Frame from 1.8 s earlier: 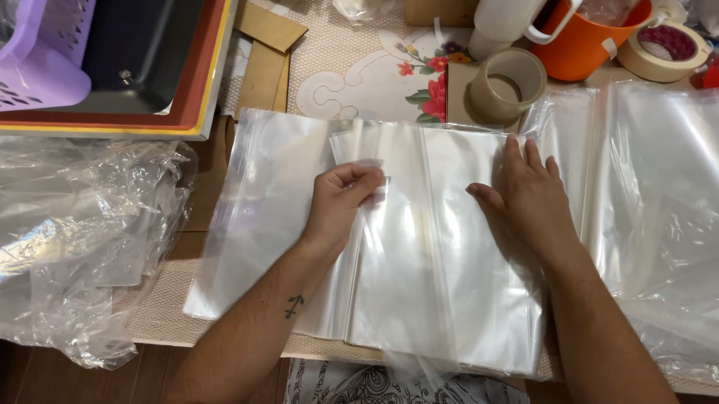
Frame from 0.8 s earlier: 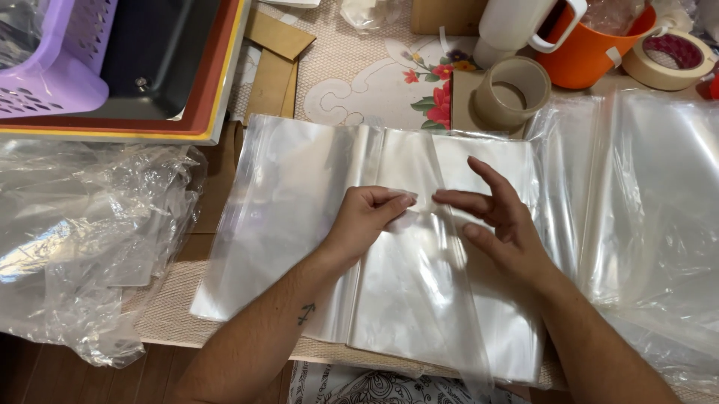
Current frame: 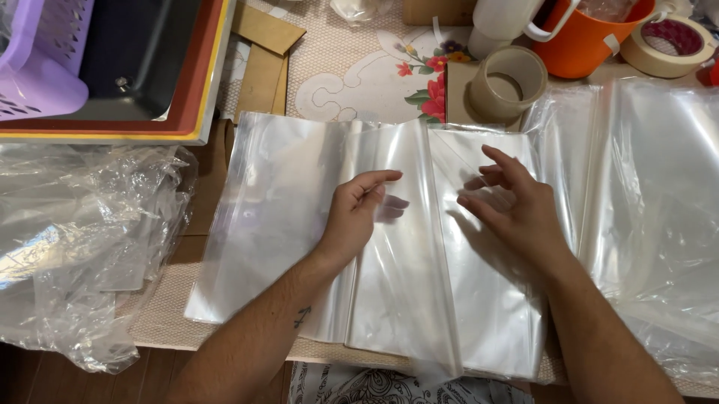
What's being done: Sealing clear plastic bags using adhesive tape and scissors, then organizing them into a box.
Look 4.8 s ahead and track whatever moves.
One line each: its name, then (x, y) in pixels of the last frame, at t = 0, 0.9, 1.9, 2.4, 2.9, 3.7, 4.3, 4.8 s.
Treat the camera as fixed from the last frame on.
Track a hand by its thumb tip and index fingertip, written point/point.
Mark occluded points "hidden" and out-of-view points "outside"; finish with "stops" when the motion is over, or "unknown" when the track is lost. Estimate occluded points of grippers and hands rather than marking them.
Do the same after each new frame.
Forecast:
left hand: (381, 188)/(399, 175) (401, 188)/(404, 183) (400, 179)/(410, 192) (389, 180)/(382, 180) (383, 194)/(388, 156) (407, 203)/(406, 200) (420, 201)/(407, 207) (400, 189)/(386, 179)
right hand: (466, 205)/(484, 149) (485, 189)/(468, 155) (423, 242)/(430, 179) (466, 189)/(509, 146) (461, 203)/(488, 143) (419, 269)/(424, 175) (438, 236)/(455, 162) (422, 238)/(455, 165)

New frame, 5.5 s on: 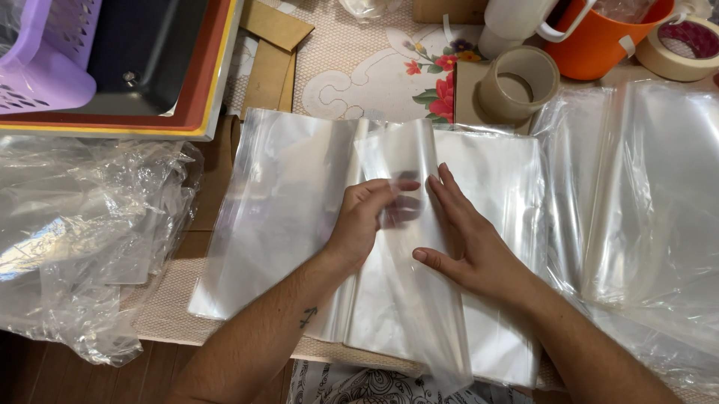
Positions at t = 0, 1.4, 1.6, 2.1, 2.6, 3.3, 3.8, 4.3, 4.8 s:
bunch of clear plastic bags: (420, 249) (448, 258) (448, 258) (450, 251) (452, 243) (456, 243) (454, 245) stops
left hand: (397, 186)/(413, 180) (412, 253)/(407, 198) (411, 250)/(406, 198) (413, 245)/(407, 198) (446, 175)/(444, 160) (462, 173)/(465, 165) (445, 166)/(435, 164) (441, 172)/(441, 156) (444, 177)/(445, 184)
right hand: (413, 256)/(430, 174) (456, 214)/(508, 157) (457, 213)/(516, 155) (449, 227)/(479, 151) (463, 215)/(478, 157) (495, 187)/(536, 142) (489, 189)/(508, 149) (472, 202)/(493, 169) (466, 206)/(473, 185)

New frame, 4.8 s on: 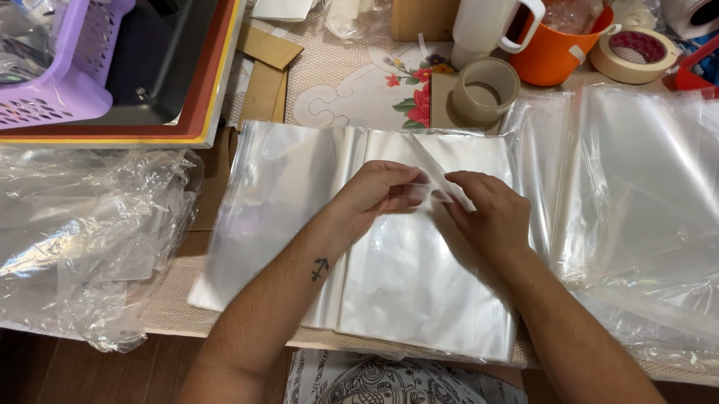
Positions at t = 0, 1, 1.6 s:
left hand: (421, 170)/(423, 177) (420, 140)/(414, 162) (426, 149)/(415, 155)
right hand: (442, 194)/(446, 175) (460, 179)/(465, 152) (479, 164)/(472, 164)

